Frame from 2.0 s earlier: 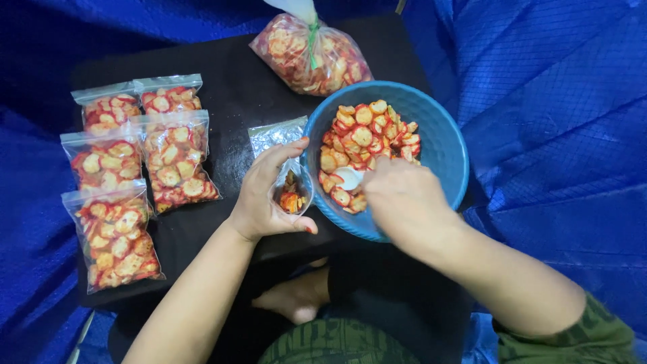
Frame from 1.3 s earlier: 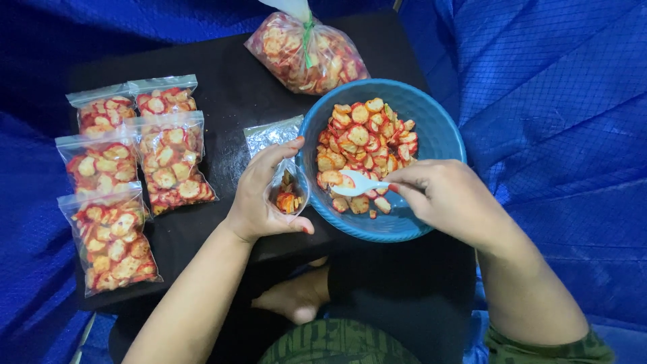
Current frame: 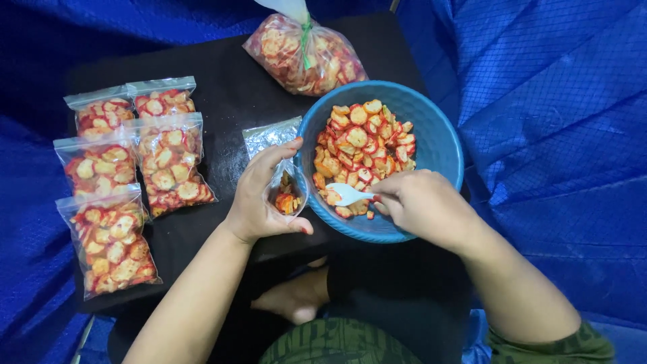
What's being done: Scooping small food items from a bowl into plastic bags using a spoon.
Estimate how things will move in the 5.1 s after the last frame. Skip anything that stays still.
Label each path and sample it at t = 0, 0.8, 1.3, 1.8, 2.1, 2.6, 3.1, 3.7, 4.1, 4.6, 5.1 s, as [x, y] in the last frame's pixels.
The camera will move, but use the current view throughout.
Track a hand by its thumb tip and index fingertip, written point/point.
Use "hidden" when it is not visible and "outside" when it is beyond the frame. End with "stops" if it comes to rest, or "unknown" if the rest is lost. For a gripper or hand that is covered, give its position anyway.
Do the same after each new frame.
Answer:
white plastic spoon: [356, 195] [326, 180] [336, 172] [381, 185] [388, 180] [365, 197] [374, 185] [366, 174] [315, 173] [378, 193] [361, 200]
small clear zip bag, partly filled with snacks: [287, 191] [289, 192] [287, 191] [286, 191] [286, 190] [286, 189] [285, 190] [285, 191] [285, 194] [262, 188] [203, 231]
left hand: [321, 234]/[296, 149] [321, 232]/[297, 149] [318, 233]/[296, 152] [319, 234]/[295, 150] [319, 234]/[295, 149] [320, 232]/[295, 148] [319, 234]/[294, 149] [319, 235]/[294, 149] [314, 233]/[291, 151] [295, 230]/[265, 143] [190, 250]/[185, 161]
right hand: [381, 199]/[376, 197] [370, 188]/[353, 181] [392, 189]/[379, 171] [415, 184]/[403, 186] [415, 180]/[407, 184] [393, 196]/[383, 196] [407, 185]/[394, 183] [406, 180]/[393, 174] [366, 187]/[350, 167] [413, 183]/[405, 166] [370, 233]/[373, 221]

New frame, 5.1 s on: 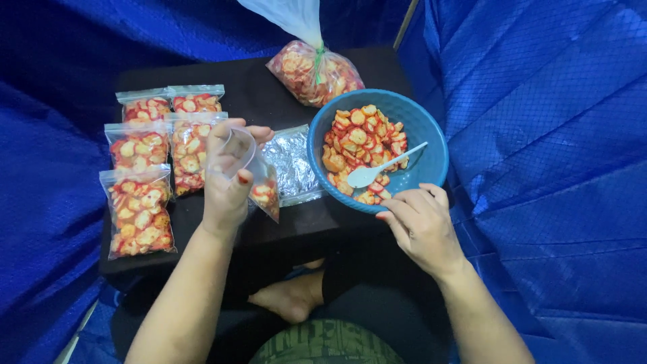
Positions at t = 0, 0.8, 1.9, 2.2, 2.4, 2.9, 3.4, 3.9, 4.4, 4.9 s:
small clear zip bag, partly filled with snacks: [251, 174] [282, 181] [279, 175] [278, 175] [282, 173] [288, 172] [291, 176] [296, 172] [296, 178] [298, 180]
left hand: [246, 178]/[242, 121] [275, 254]/[237, 150] [288, 204]/[282, 185] [281, 201]/[275, 175] [272, 192]/[272, 172] [263, 185]/[266, 183] [266, 185]/[264, 180] [282, 206]/[278, 175] [285, 211]/[287, 183] [284, 208]/[290, 186]
right hand: [377, 211]/[380, 203] [296, 205]/[293, 186] [300, 196]/[298, 198] [303, 191]/[295, 175] [301, 187]/[296, 184] [312, 177]/[306, 184] [316, 176]/[309, 176] [314, 181]/[304, 167] [309, 185]/[305, 164] [308, 188]/[302, 171]

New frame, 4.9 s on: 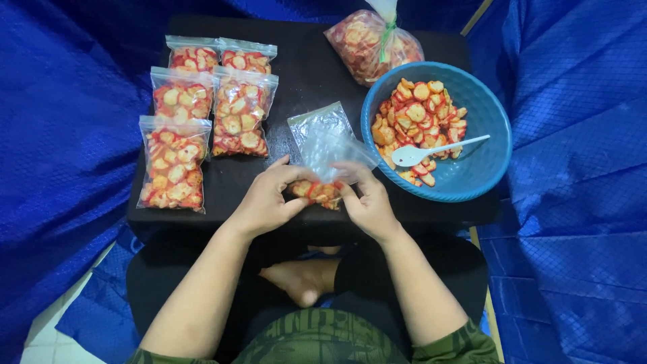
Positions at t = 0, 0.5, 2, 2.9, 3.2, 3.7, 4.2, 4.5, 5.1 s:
small clear zip bag, partly filled with snacks: [326, 174] [315, 164] [316, 171] [320, 166] [321, 168] [321, 168] [315, 174] [316, 186] [318, 181]
left hand: [307, 202]/[316, 179] [311, 206]/[314, 174] [302, 189]/[311, 179] [291, 175]/[301, 172] [294, 179]/[296, 176] [303, 185]/[305, 179] [340, 199]/[274, 140] [361, 196]/[269, 149] [349, 189]/[291, 148]
right hand: [335, 184]/[331, 165] [336, 185]/[333, 158] [335, 187]/[332, 162] [339, 180]/[336, 161] [341, 177]/[334, 176] [337, 180]/[332, 182] [335, 185]/[331, 185] [331, 196]/[327, 193] [346, 219]/[346, 198]

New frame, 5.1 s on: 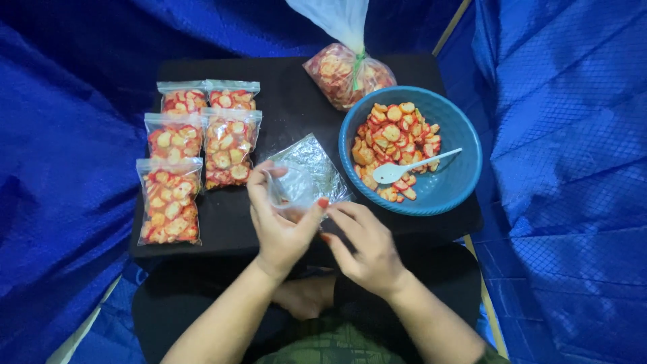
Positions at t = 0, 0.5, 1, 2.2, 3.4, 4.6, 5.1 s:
white plastic spoon: [410, 166] [407, 163] [404, 164] [419, 123] [396, 173] [400, 160] [399, 159]
small clear zip bag, partly filled with snacks: [297, 197] [320, 133] [322, 127] [342, 144] [337, 145] [324, 137] [321, 132]
left hand: [328, 203]/[270, 168] [346, 159]/[315, 105] [340, 142]/[319, 102] [359, 157]/[344, 125] [357, 155]/[342, 130] [334, 178]/[334, 118] [321, 176]/[335, 115]
right hand: [327, 231]/[325, 211] [424, 165]/[423, 157] [427, 163]/[425, 162] [437, 133]/[424, 130] [415, 181]/[395, 185] [430, 168]/[417, 168] [429, 165]/[409, 166]

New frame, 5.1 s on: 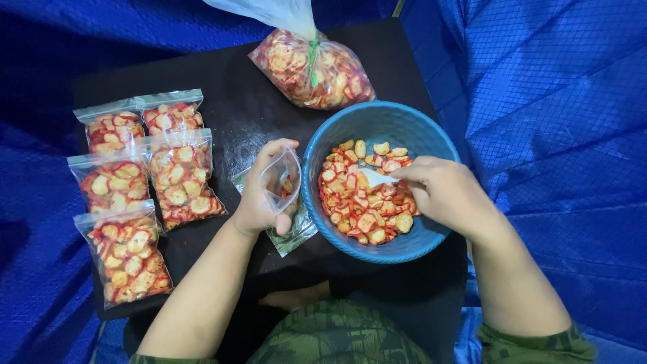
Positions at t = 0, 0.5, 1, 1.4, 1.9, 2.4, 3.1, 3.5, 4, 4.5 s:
white plastic spoon: [380, 179] [389, 181] [389, 178] [385, 182] [366, 160] [368, 150] [370, 187] [377, 180] [379, 178] [314, 157]
left hand: [287, 244]/[296, 146] [297, 232]/[297, 151] [299, 231]/[298, 152] [302, 231]/[299, 152] [302, 232]/[299, 152] [299, 224]/[302, 154] [300, 229]/[300, 149] stops
right hand: [415, 181]/[393, 181] [424, 184]/[409, 187] [426, 183]/[411, 181] [420, 186]/[404, 185] [410, 172]/[385, 164] [412, 167]/[395, 150] [404, 191]/[391, 194] [416, 184]/[396, 185] [416, 186]/[401, 182] [369, 171]/[337, 163]

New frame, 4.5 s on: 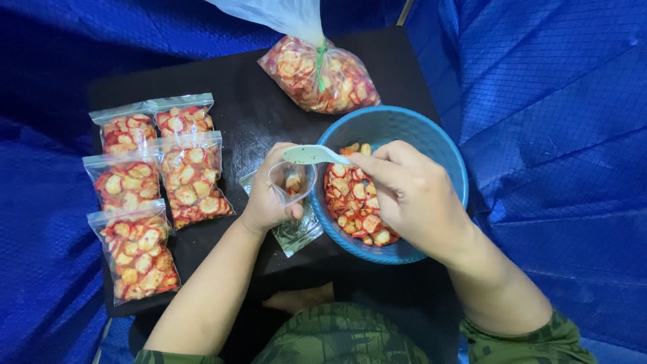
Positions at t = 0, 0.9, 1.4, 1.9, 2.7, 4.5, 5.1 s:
white plastic spoon: [326, 156] [404, 165] [370, 199] [395, 180] [375, 180] [350, 199] [375, 189]
right hand: [378, 169]/[347, 162] [429, 175]/[423, 177] [393, 201]/[382, 201] [432, 188]/[420, 193] [411, 183]/[394, 182] [388, 206]/[373, 203] [410, 198]/[393, 192]

